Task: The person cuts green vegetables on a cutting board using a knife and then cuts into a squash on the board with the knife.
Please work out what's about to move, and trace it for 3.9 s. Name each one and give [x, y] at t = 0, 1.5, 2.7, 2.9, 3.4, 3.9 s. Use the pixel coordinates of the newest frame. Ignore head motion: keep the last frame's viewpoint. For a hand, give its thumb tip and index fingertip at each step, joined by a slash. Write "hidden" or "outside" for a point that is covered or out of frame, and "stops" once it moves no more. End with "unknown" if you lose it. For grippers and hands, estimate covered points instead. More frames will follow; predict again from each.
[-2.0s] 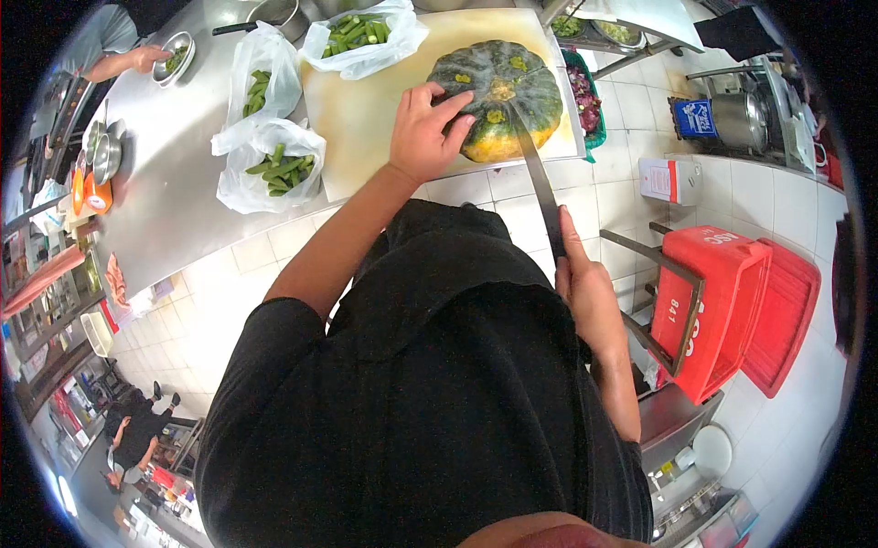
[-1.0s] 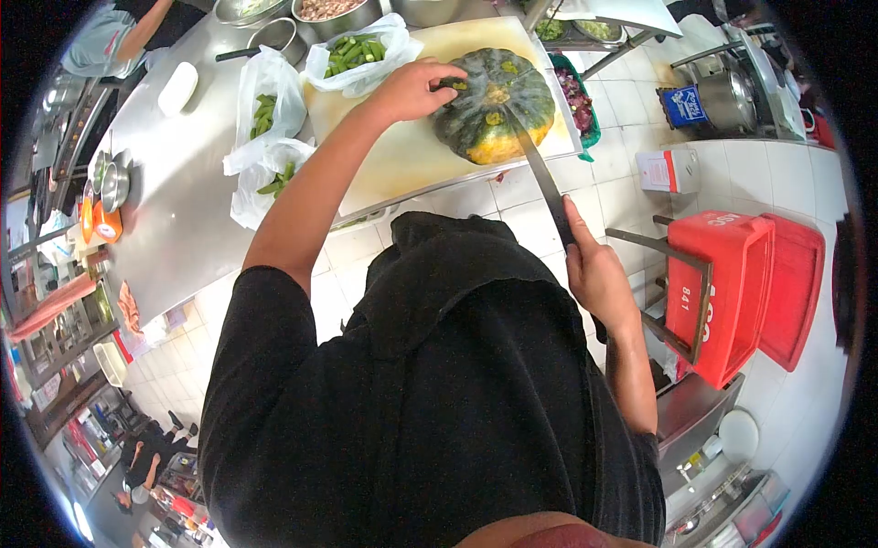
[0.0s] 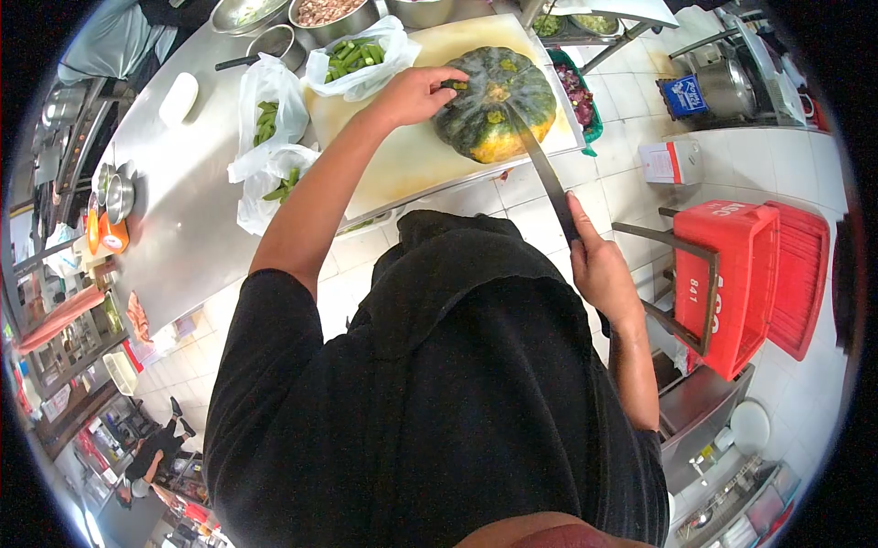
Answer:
green and yellow squash: [495, 104] [495, 107] [487, 108] [489, 107] [500, 111] [507, 119]
long knife with black handle: [553, 188] [561, 185] [547, 135] [559, 151] [532, 172] [534, 178]
left hand: [452, 95]/[465, 79] [489, 79]/[489, 55] [475, 73]/[480, 55] [474, 72]/[482, 54] [487, 76]/[494, 57] [503, 79]/[503, 60]
right hand: [578, 246]/[573, 194] [593, 241]/[581, 180] [567, 140]/[531, 104] [579, 160]/[532, 112] [555, 225]/[535, 159] [551, 226]/[547, 172]

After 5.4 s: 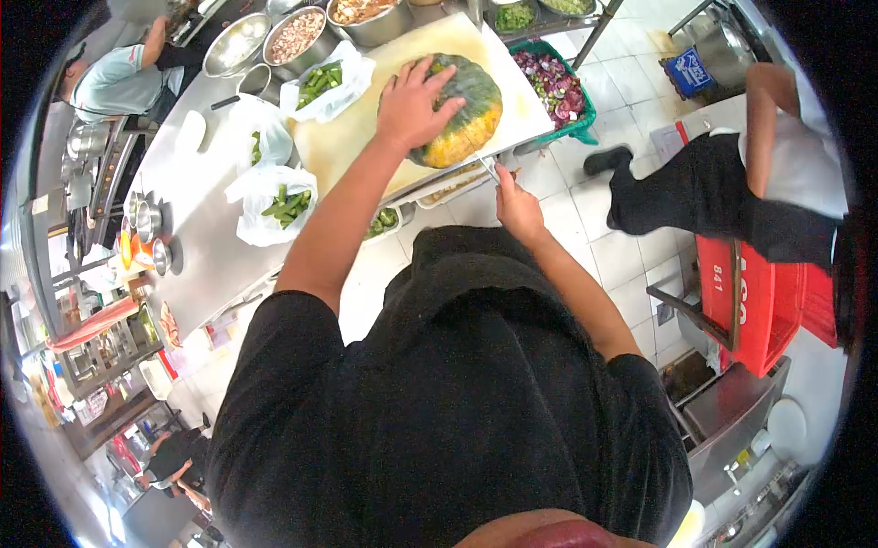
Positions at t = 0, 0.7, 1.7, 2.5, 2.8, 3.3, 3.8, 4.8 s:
green and yellow squash: [450, 110] [468, 112] [475, 107] [452, 90] [442, 83] stops
long knife with black handle: [490, 169] [500, 182] [538, 207] [558, 177] [538, 155] [505, 150] [497, 152] [498, 147]
left hand: [459, 102]/[450, 68] [491, 119]/[482, 70] [514, 125]/[507, 82] [429, 73]/[421, 51] [411, 86]/[397, 69] [417, 93]/[390, 72] [421, 100]/[383, 80] [426, 108]/[386, 83]
right hand: [501, 191]/[501, 168] [508, 215]/[507, 199] [557, 241]/[557, 232] [572, 226]/[578, 180] [551, 202]/[561, 153] [526, 203]/[524, 149] [520, 207]/[516, 155] [524, 204]/[517, 153]

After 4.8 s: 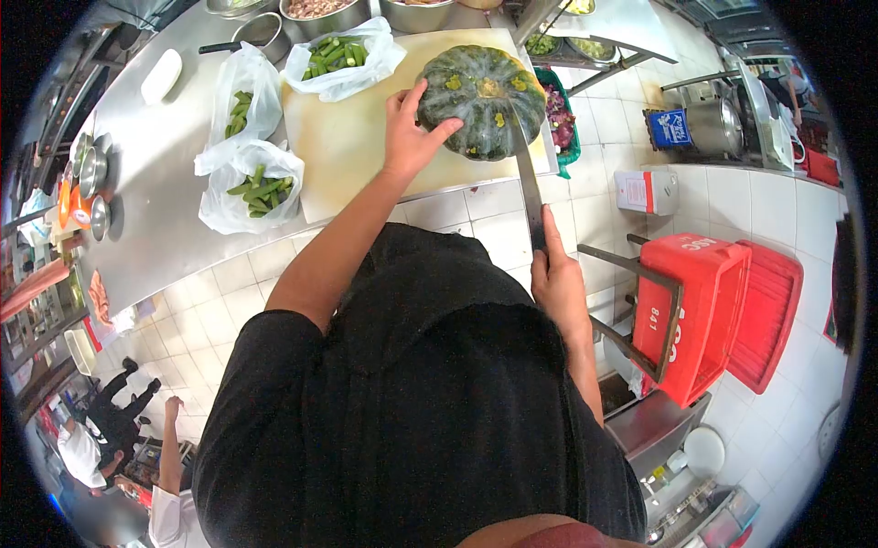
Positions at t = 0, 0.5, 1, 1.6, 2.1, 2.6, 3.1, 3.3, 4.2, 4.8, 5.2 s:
long knife with black handle: [531, 196] [531, 197] [533, 197] [566, 197] [549, 237] [555, 240] [545, 219] [538, 213] [520, 199] [515, 205] [509, 201]
left hand: [460, 126]/[423, 84] [461, 131]/[425, 87] [458, 131]/[425, 84] [434, 97]/[430, 60] [458, 76]/[440, 52] [454, 74]/[439, 51] [451, 85]/[424, 60] [450, 89]/[421, 65] [450, 100]/[409, 79] [443, 134]/[409, 116] [441, 137]/[409, 116]
right hand: [540, 257]/[548, 208] [540, 259]/[551, 209] [540, 260]/[549, 209] [573, 261]/[583, 213] [561, 297]/[567, 251] [561, 295]/[570, 250] [550, 280]/[562, 231] [544, 273]/[555, 225] [528, 262]/[538, 211] [526, 267]/[533, 216] [521, 264]/[527, 211]

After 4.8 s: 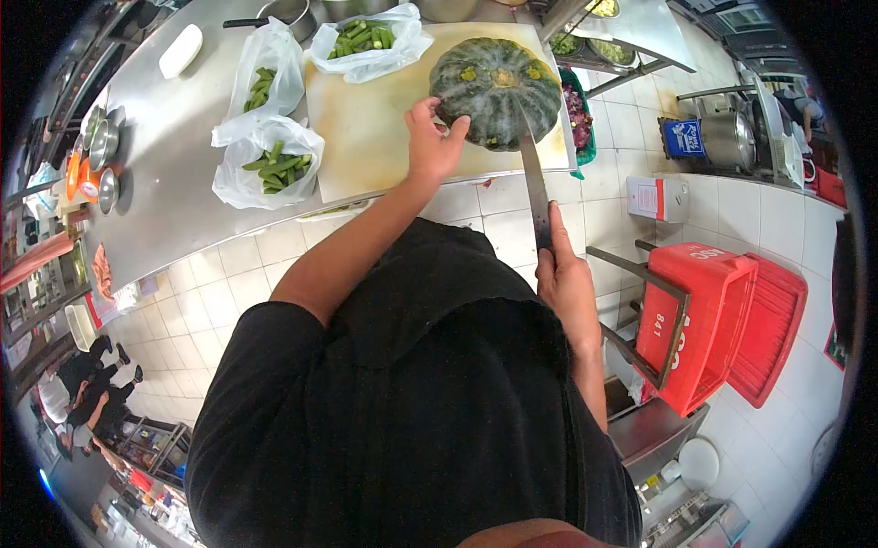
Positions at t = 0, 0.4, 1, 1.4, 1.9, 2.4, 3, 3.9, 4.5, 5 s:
long knife with black handle: [538, 193] [533, 189] [533, 188] [536, 189] [531, 185] [549, 185] [547, 180] [567, 148] [546, 117] [526, 134]
left hand: [468, 120]/[434, 100] [465, 123]/[435, 101] [464, 124]/[433, 101] [460, 110]/[435, 83] [460, 113]/[436, 85] [460, 116]/[436, 89] [459, 120]/[437, 93] [476, 60]/[469, 32] [476, 63]/[469, 38] [471, 66]/[465, 40]
right hand: [546, 256]/[556, 206] [541, 252]/[550, 200] [542, 251]/[552, 197] [546, 253]/[555, 198] [539, 249]/[548, 195] [555, 249]/[565, 193] [570, 245]/[566, 183] [601, 167]/[561, 116] [563, 118]/[532, 85] [549, 149]/[520, 105]

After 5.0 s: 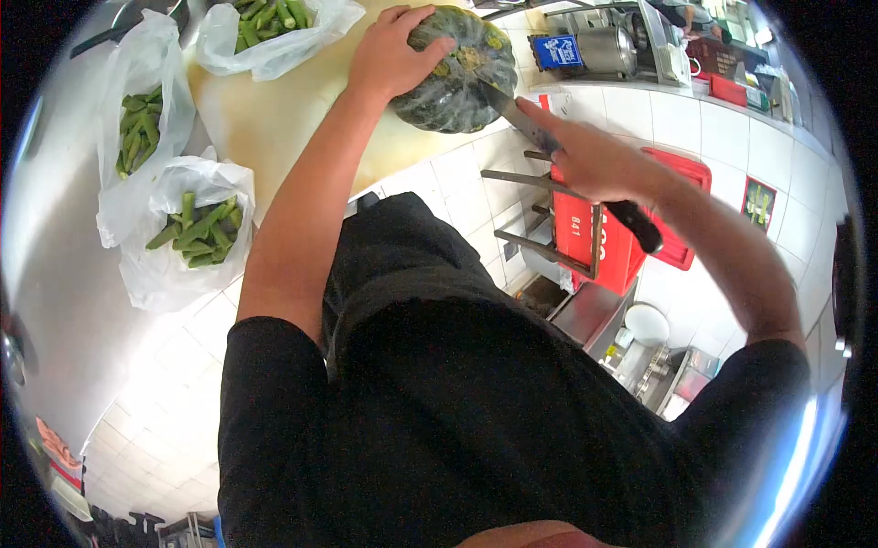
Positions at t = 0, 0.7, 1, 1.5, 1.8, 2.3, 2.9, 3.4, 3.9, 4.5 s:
green and yellow squash: [454, 68] [471, 77] [461, 74] [446, 87] [458, 91] [486, 101] [498, 98] [505, 101] [517, 117] [525, 116]
long knife with black handle: [538, 134] [504, 147] [493, 138] [485, 164] [460, 152] [464, 154] [490, 155] [470, 160] [519, 186] [566, 239]
left hand: [443, 45]/[425, 10] [498, 38]/[461, 5] [485, 33]/[451, 1] [467, 38]/[441, 20] [483, 42]/[455, 17] [491, 78]/[484, 39] [509, 103]/[516, 57] [521, 117]/[529, 72] [533, 121]/[534, 80] [540, 122]/[544, 79]
right hand: [569, 154]/[521, 99] [515, 180]/[515, 163] [506, 178]/[505, 161] [491, 190]/[490, 177] [467, 183]/[468, 169] [471, 180]/[474, 168] [499, 186]/[498, 173] [474, 185]/[475, 171] [527, 218]/[523, 202] [569, 263]/[567, 255]

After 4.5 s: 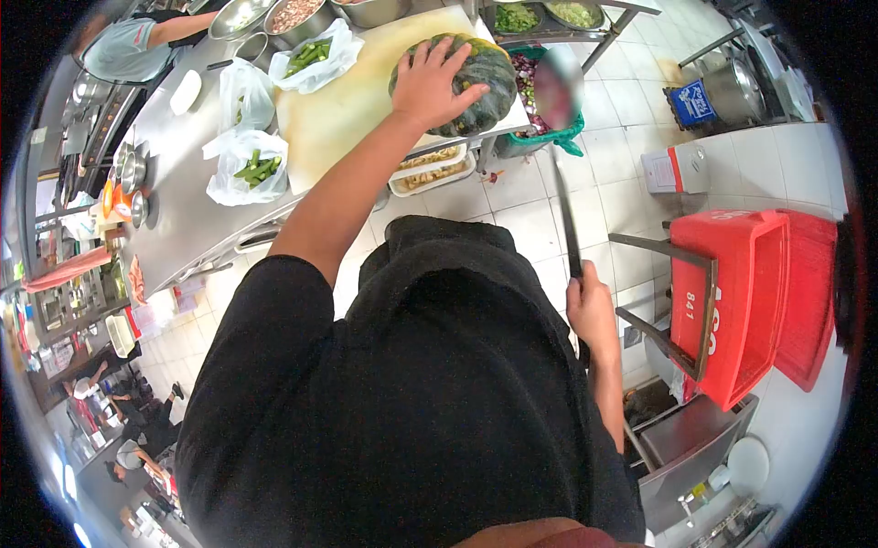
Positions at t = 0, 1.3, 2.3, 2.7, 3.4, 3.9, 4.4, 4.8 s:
green and yellow squash: [457, 85] [409, 92] [395, 90] [392, 89] [389, 88] [383, 88] [379, 88] [393, 96]
long knife with black handle: [572, 247] [499, 198] [460, 81] [429, 76] [402, 56] [383, 36] [390, 50] [380, 57]
left hand: [480, 88]/[465, 47] [374, 55]/[370, 47] [376, 68]/[367, 60] [376, 67]/[369, 60] [376, 65]/[371, 58] [374, 65]/[369, 57] [372, 66]/[365, 57] [380, 75]/[374, 64]
right hand: [574, 281]/[576, 272] [506, 241]/[508, 213] [494, 91]/[468, 60] [459, 88]/[433, 57] [418, 41]/[404, 38] [385, 14]/[382, 31] [388, 35]/[394, 41] [382, 32]/[388, 33]

